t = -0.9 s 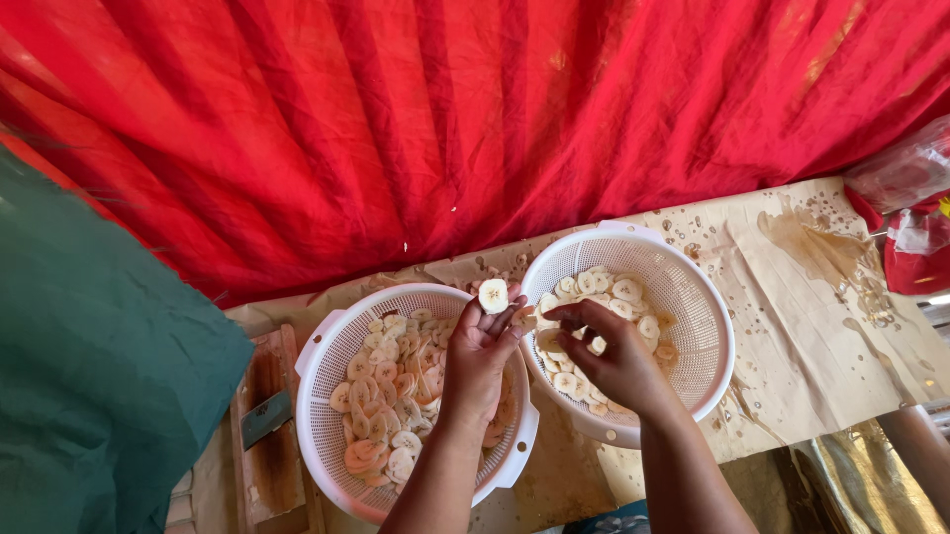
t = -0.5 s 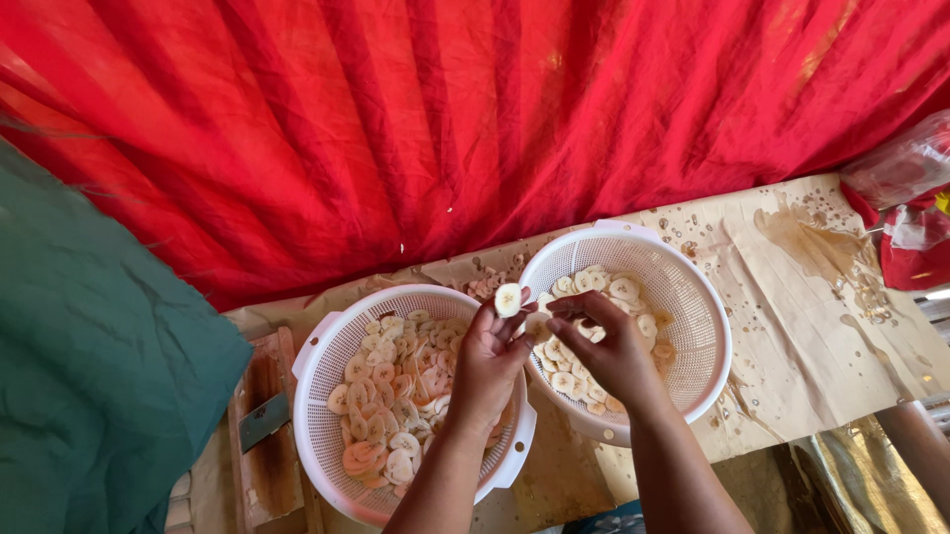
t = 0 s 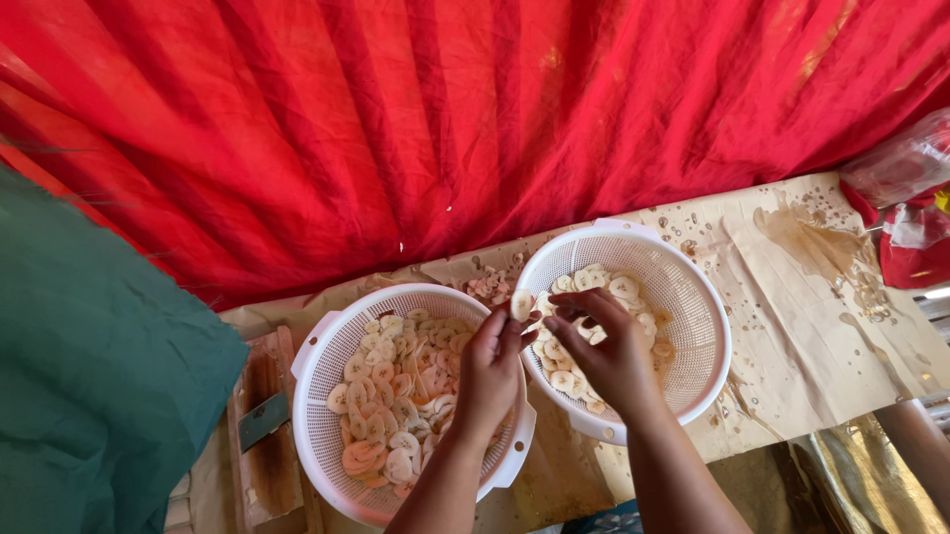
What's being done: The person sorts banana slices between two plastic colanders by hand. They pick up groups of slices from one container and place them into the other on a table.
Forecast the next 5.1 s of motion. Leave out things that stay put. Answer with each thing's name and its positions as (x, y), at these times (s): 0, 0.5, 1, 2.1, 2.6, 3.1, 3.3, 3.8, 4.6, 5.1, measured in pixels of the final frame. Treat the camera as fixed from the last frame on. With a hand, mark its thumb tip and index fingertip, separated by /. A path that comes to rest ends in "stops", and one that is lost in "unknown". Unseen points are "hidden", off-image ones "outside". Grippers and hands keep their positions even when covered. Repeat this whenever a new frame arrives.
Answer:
oblong clump of banana slices: hidden hidden hidden hidden hidden (406, 376) (430, 347) (453, 355) hidden hidden
bunch of banana slices: hidden hidden hidden hidden hidden hidden hidden hidden (384, 376) (491, 337)
left hand: (519, 322)/(530, 299) (530, 328)/(536, 298) (518, 322)/(535, 314) (514, 345)/(522, 324) (423, 375)/(402, 355) (408, 362)/(401, 361) (421, 333)/(427, 329) (436, 348)/(420, 316) (392, 376)/(390, 360) (472, 334)/(493, 323)
right hand: (550, 323)/(556, 307) (552, 318)/(549, 303) (568, 317)/(560, 295) (596, 303)/(592, 298) (582, 305)/(577, 294) (555, 325)/(549, 315) (518, 346)/(506, 330) (522, 344)/(512, 325) (519, 349)/(509, 333) (495, 361)/(491, 330)

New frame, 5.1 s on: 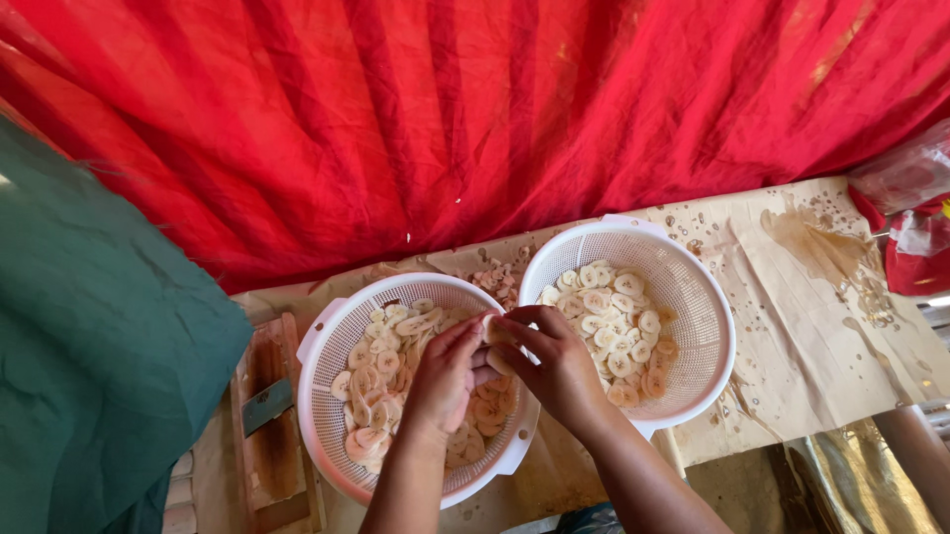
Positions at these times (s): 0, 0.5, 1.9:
bunch of banana slices: (493, 331) (503, 350) (506, 344)
left hand: (474, 328)/(495, 318) (489, 338)/(501, 323) (493, 333)/(506, 317)
right hand: (496, 354)/(493, 324) (517, 342)/(509, 329) (525, 351)/(520, 327)

